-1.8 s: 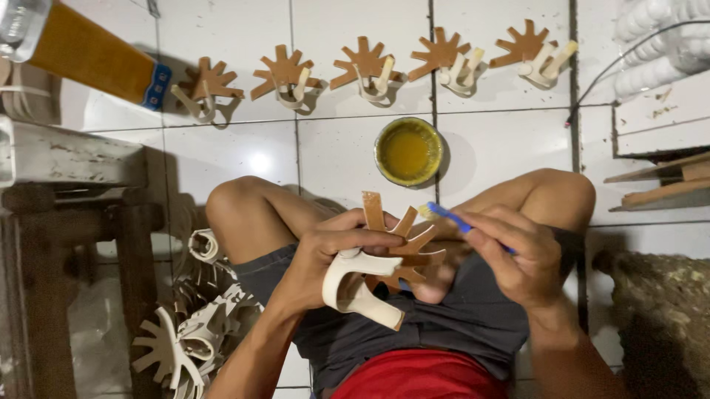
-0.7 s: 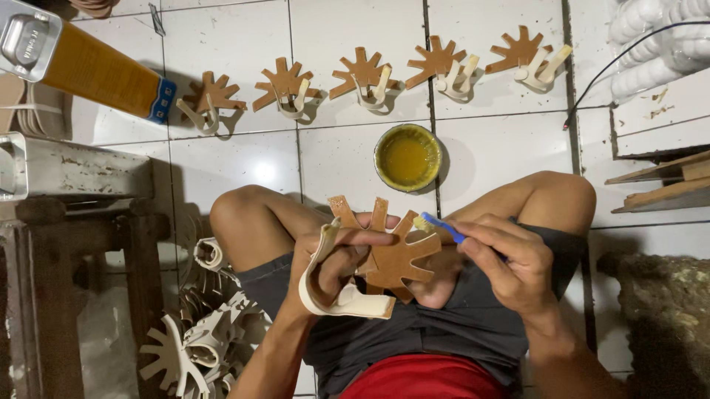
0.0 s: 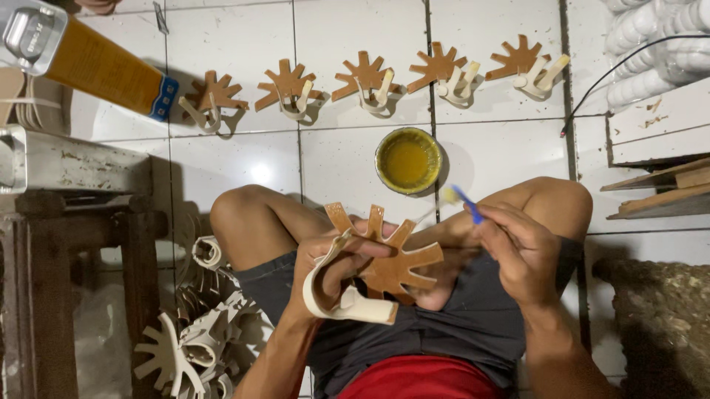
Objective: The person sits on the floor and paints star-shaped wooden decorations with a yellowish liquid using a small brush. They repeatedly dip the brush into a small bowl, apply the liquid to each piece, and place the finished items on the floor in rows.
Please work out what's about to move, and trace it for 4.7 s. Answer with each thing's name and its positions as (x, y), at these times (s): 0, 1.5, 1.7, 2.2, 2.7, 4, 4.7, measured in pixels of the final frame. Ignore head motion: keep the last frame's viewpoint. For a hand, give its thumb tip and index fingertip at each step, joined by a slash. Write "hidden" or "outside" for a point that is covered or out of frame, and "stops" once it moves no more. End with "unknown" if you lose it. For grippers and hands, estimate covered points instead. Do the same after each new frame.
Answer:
blue toothbrush: (469, 206) (535, 143) (621, 109) (428, 151) (421, 174) (501, 112) (454, 160)
brown star-shaped piece with white straps: (377, 264) (279, 191) (329, 191) (319, 207) (334, 219) (330, 194) (342, 188)
left hand: (369, 252)/(385, 247) (287, 189)/(296, 194) (338, 189)/(345, 190) (327, 206)/(339, 186) (348, 225)/(359, 179) (342, 198)/(342, 162) (351, 182)/(350, 146)
right hand: (479, 222)/(470, 207) (550, 158)/(556, 145) (632, 136)/(624, 127) (453, 173)/(441, 144) (453, 184)/(434, 167) (502, 145)/(491, 127) (469, 179)/(459, 160)

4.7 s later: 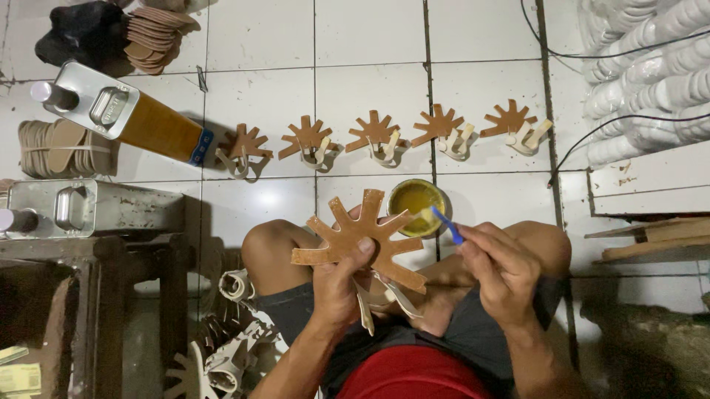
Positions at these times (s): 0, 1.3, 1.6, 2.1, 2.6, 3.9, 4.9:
blue toothbrush: (448, 226) (424, 198) (429, 213) (427, 214) (425, 218) (468, 192) (439, 238)
brown star-shaped piece with white straps: (359, 246) (303, 245) (314, 249) (276, 232) (297, 249) (340, 254) (325, 222)
left hand: (367, 244)/(366, 210) (321, 241)/(349, 237) (345, 239)/(357, 236) (324, 217)/(333, 204) (323, 224)/(350, 227) (361, 256)/(369, 240) (371, 236)/(369, 240)
right hand: (460, 242)/(452, 226) (437, 216)/(433, 201) (442, 223)/(445, 222) (587, 172)/(582, 163) (443, 239)/(438, 216) (476, 223)/(469, 202) (459, 247)/(449, 229)

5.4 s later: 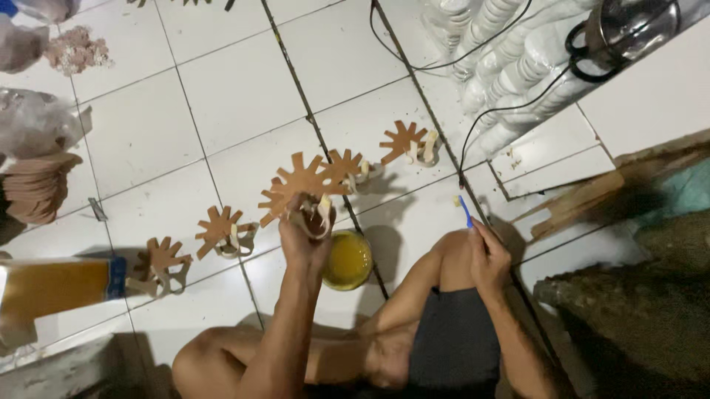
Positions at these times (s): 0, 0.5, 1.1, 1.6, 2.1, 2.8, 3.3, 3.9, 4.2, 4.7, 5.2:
blue toothbrush: (466, 213) (464, 209) (462, 225) (451, 222) (452, 219) (463, 205) (468, 197) (384, 214) (363, 233) (377, 249) (369, 246)
brown star-shaped piece with white straps: (304, 191) (421, 33) (421, 33) (421, 33) (421, 33) (376, 71) (375, 82) stops
black cable: (427, 68) (427, 68) (441, 51) (521, 29) (522, 24) (512, 10) stops
left hand: (296, 194)/(304, 195) (365, 107)/(373, 107) (425, 45)/(426, 44) outside outside (388, 83)/(390, 92) (391, 102)/(381, 100) outside/(140, 390) outside outside outside
right hand: (471, 228)/(471, 216) (472, 224)/(471, 220) (466, 241)/(466, 237) (462, 232)/(462, 228) (461, 232)/(460, 229) (470, 222)/(470, 217) (470, 211)/(471, 206) (382, 224)/(380, 225) (364, 237)/(363, 238) (378, 253)/(373, 251) (374, 254)/(368, 255)

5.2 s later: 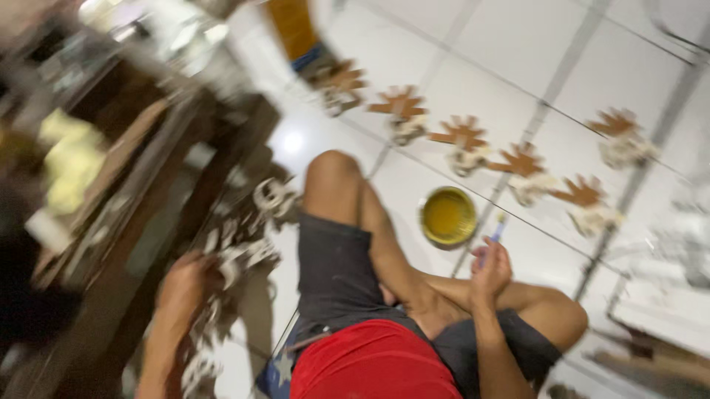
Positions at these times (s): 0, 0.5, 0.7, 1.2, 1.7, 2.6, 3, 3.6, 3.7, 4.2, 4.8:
blue toothbrush: (496, 234) (450, 232) (500, 226) (506, 246) (490, 244) (507, 254) (541, 222) (459, 219) (454, 216) (577, 256) (516, 243)
brown star-shaped piece with white straps: (227, 266) (407, 228) (439, 287) (469, 241) (455, 249) (465, 238) (452, 230) (389, 235) (392, 237) (411, 248) (424, 259)
left hand: (215, 275)/(222, 260) (412, 236)/(410, 202) (428, 216)/(433, 184) (461, 235)/(466, 223) (455, 236)/(461, 228) (454, 247)/(467, 224) (447, 225)/(454, 208) (405, 215)/(409, 203) (404, 219)/(407, 208) (447, 220)/(452, 212) (474, 231)/(479, 220)
right hand: (494, 243)/(485, 238) (423, 235)/(421, 218) (474, 253)/(461, 239) (472, 257)/(489, 238) (463, 262)/(467, 255) (477, 250)/(480, 239) (511, 229)/(505, 214) (470, 233)/(463, 229) (463, 230)/(461, 229) (579, 286)/(581, 269) (530, 266)/(537, 244)

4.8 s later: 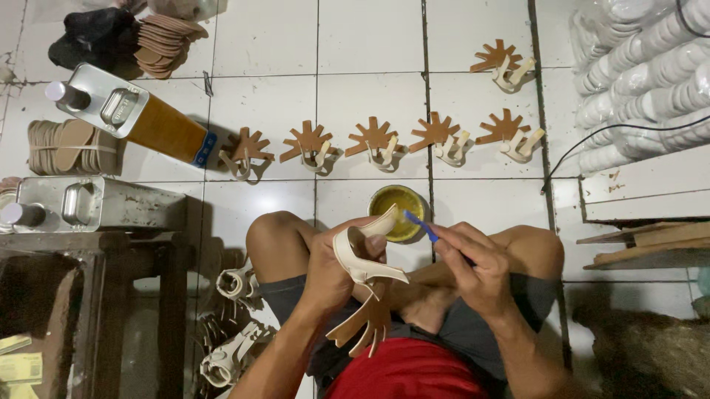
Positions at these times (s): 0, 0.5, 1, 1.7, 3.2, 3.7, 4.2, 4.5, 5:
blue toothbrush: (423, 226) (474, 185) (435, 216) (430, 231) (450, 227) (470, 223) (443, 224) (458, 217) (435, 224)
brown star-shaped piece with white straps: (366, 277) (352, 260) (358, 265) (371, 280) (378, 271) (373, 259) (381, 266) (394, 264) (392, 270)
left hand: (379, 237)/(385, 223) (357, 244)/(356, 230) (359, 275)/(367, 241) (369, 285)/(383, 254) (377, 288)/(399, 250) (367, 262)/(383, 245) (380, 267)/(395, 253) (393, 274)/(404, 248) (397, 279)/(398, 270)
right hand: (445, 239)/(439, 218) (486, 212)/(483, 194) (454, 234)/(446, 216) (451, 248)/(437, 233) (462, 241)/(452, 230) (493, 242)/(483, 228) (467, 234)/(461, 220) (444, 240)/(439, 234) (448, 246)/(439, 229)

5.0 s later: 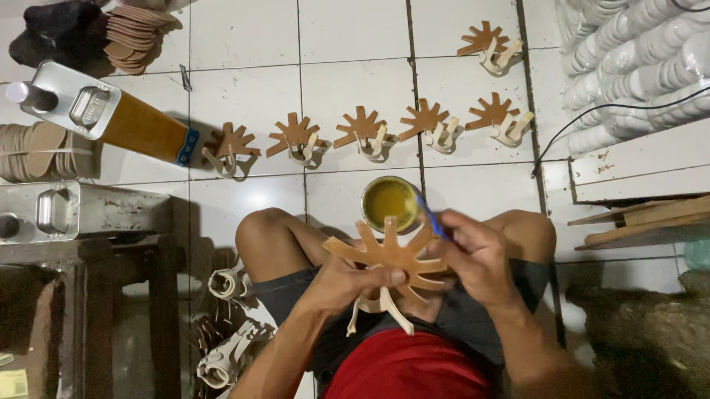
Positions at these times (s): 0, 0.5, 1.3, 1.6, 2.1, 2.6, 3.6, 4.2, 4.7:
blue toothbrush: (428, 215) (425, 219) (384, 205) (437, 210) (424, 212) (425, 219) (432, 213) (446, 219) (428, 219)
brown star-shaped piece with white straps: (386, 264) (366, 259) (338, 255) (316, 243) (348, 236) (351, 237) (350, 225) (343, 216) (344, 214)
left hand: (392, 272)/(392, 263) (380, 264)/(386, 231) (351, 263)/(354, 237) (322, 245)/(326, 218) (359, 241)/(366, 230) (362, 242)/(372, 228) (353, 223)/(364, 207) (357, 218)/(374, 220) (354, 212)/(374, 226)
right hand: (442, 237)/(432, 220) (452, 237)/(443, 219) (400, 212)/(402, 213) (455, 221)/(450, 211) (442, 228)/(438, 209) (446, 229)/(439, 216) (453, 233)/(447, 215) (468, 239)/(458, 225) (447, 240)/(444, 221)

